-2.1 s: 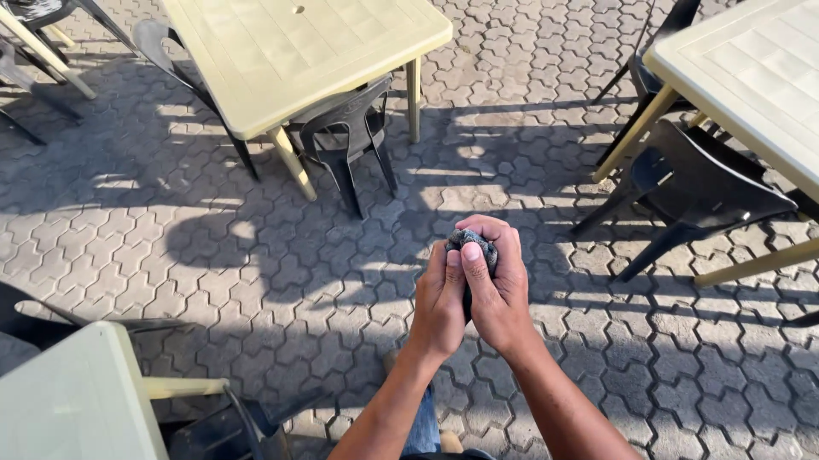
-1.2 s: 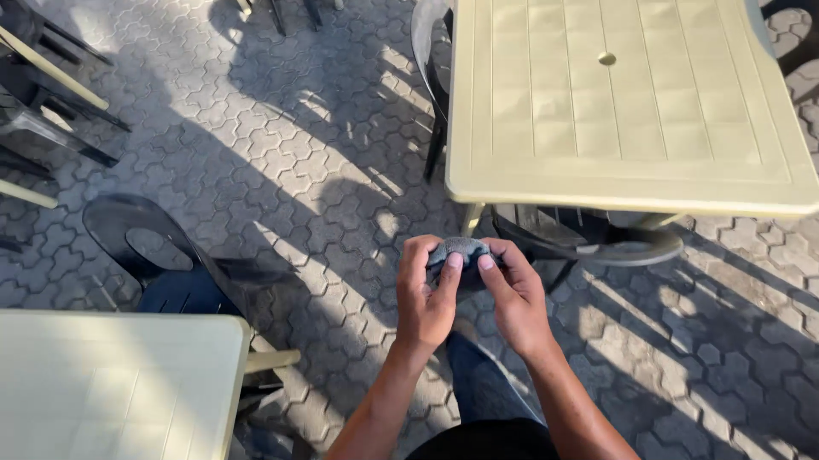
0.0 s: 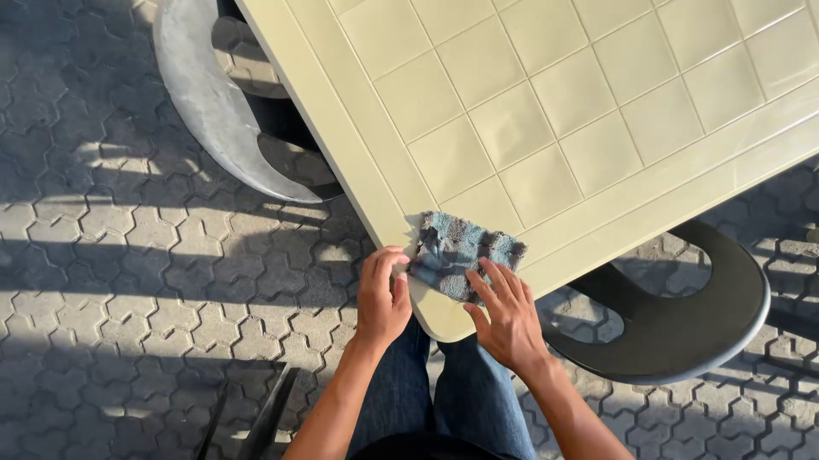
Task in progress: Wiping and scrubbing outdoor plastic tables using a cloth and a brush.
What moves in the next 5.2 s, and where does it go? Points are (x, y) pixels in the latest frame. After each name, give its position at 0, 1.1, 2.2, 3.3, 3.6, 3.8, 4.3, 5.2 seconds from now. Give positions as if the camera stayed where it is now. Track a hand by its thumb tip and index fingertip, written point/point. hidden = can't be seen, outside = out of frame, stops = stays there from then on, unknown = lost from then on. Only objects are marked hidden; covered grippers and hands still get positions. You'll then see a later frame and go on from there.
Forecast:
blue-gray striped cloth: (463, 256) (466, 242) (630, 155) (774, 50) outside outside outside outside
left hand: (403, 277)/(408, 257) (439, 219)/(428, 182) (592, 138)/(565, 107) (741, 83)/(701, 57) (770, 57)/(734, 29) (759, 59)/(729, 29) (768, 48)/(728, 25) outside
right hand: (468, 309)/(468, 275) (427, 256)/(432, 219) (607, 184)/(600, 146) (745, 69)/(748, 31) outside outside outside outside

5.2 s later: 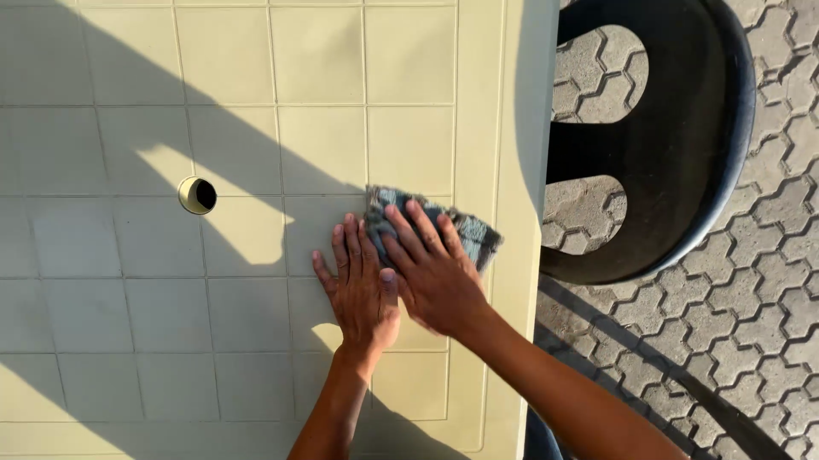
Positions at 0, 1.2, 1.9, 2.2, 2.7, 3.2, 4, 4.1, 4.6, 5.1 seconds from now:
blue-gray striped cloth: (431, 230) (415, 89) (469, 55) outside outside outside outside outside (211, 68) (300, 23)
left hand: (392, 268)/(360, 225) (396, 130)/(346, 123) (377, 119)/(335, 117) (382, 96)/(334, 110) outside/(327, 4) outside/(322, 30) (348, 25)/(329, 90) (348, 27)/(330, 93) (335, 96)/(343, 158) (338, 96)/(346, 164)
right hand: (396, 264)/(391, 217) (414, 150)/(374, 120) (480, 100)/(436, 103) outside outside outside outside (205, 1)/(154, 11) (265, 88)/(231, 126) (367, 16)/(345, 72)

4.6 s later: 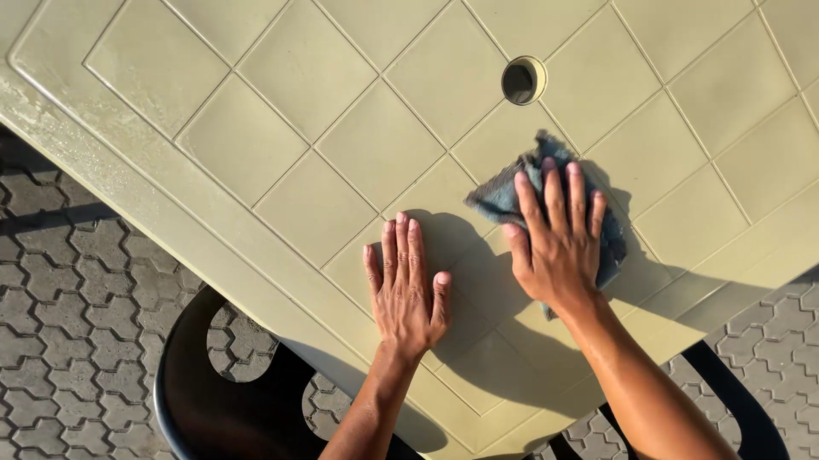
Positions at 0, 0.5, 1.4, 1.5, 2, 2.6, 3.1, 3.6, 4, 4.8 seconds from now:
blue-gray striped cloth: (550, 215) (506, 285) outside outside outside outside (815, 90) (694, 66) outside outside
left hand: (445, 269)/(409, 221) (443, 272)/(402, 222) (615, 292)/(579, 252) (630, 283)/(588, 245) (738, 224)/(707, 188) (734, 223)/(701, 190) (695, 121)/(628, 129) (710, 128)/(638, 137) (642, 179)/(583, 185) outside
right hand: (503, 227)/(512, 177) (465, 323)/(454, 281) (765, 233)/(792, 187) (753, 187)/(788, 139) outside outside (792, 132)/(738, 113) (671, 113)/(629, 83) (638, 58)/(601, 10) outside

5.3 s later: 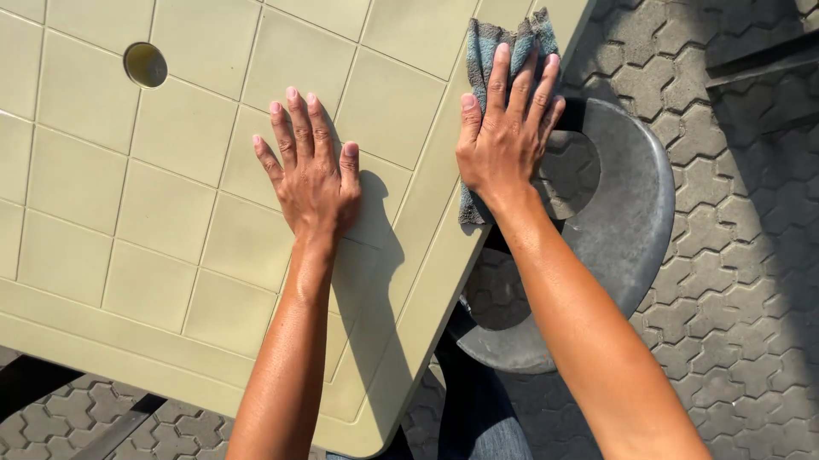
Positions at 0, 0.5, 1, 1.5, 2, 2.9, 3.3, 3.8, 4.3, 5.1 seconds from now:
blue-gray striped cloth: (509, 109) (476, 77) (455, 50) outside hidden outside outside outside outside outside
left hand: (352, 150)/(309, 106) (350, 152)/(310, 107) (376, 91)/(334, 75) outside unknown
right hand: (461, 112)/(498, 61) (469, 132)/(456, 84) (409, 13)/outside unknown

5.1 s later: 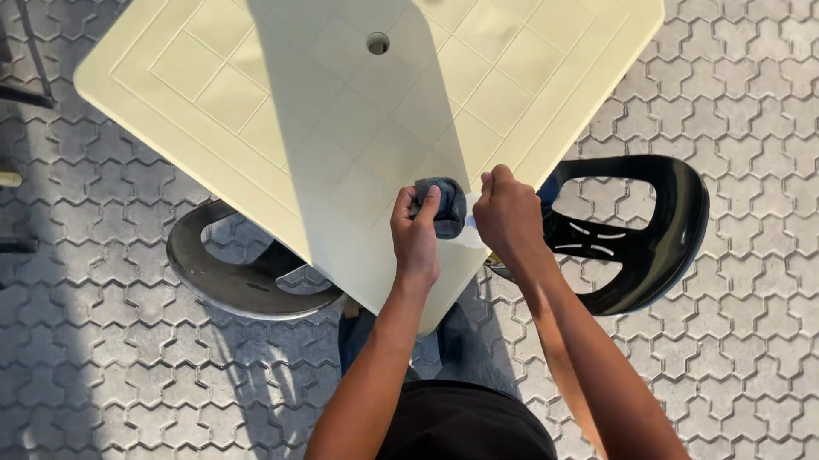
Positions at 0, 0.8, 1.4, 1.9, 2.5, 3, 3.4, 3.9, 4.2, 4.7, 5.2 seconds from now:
blue-gray striped cloth: (440, 207) (451, 230) (451, 235) (433, 227) (445, 229) (446, 218) (450, 210) (446, 212) (441, 215) (422, 230) (186, 363)
left hand: (433, 188)/(437, 195) (440, 206)/(442, 197) (447, 211)/(441, 212) (410, 215)/(414, 209) (434, 206)/(431, 214) (441, 209)/(422, 199) (443, 194)/(436, 193) (440, 194)/(427, 188) (436, 193)/(425, 193) (393, 203)/(411, 215) (154, 352)/(196, 333)
right hand: (485, 173)/(491, 188) (488, 196)/(482, 191) (485, 202)/(475, 192) (485, 204)/(475, 192) (489, 203)/(480, 189) (495, 198)/(484, 185) (492, 192)/(482, 183) (494, 187)/(484, 178) (493, 193)/(482, 179) (470, 188)/(461, 176) (149, 382)/(157, 346)

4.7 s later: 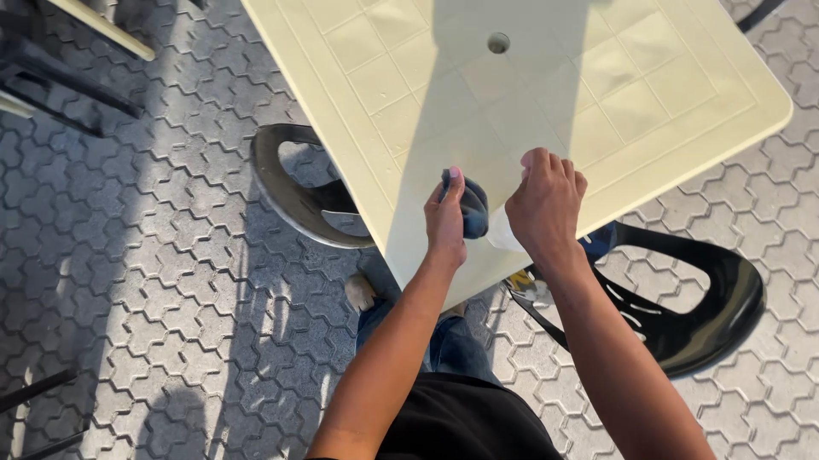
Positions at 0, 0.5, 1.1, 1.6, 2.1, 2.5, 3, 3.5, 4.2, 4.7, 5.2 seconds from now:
blue-gray striped cloth: (467, 206) (229, 222) outside outside outside outside outside outside outside outside outside
left hand: (452, 171)/(463, 189) (209, 203)/(246, 204) outside outside outside outside outside outside outside outside outside
right hand: (527, 180)/(524, 165) (200, 216)/(216, 196) outside outside outside outside outside outside outside outside outside

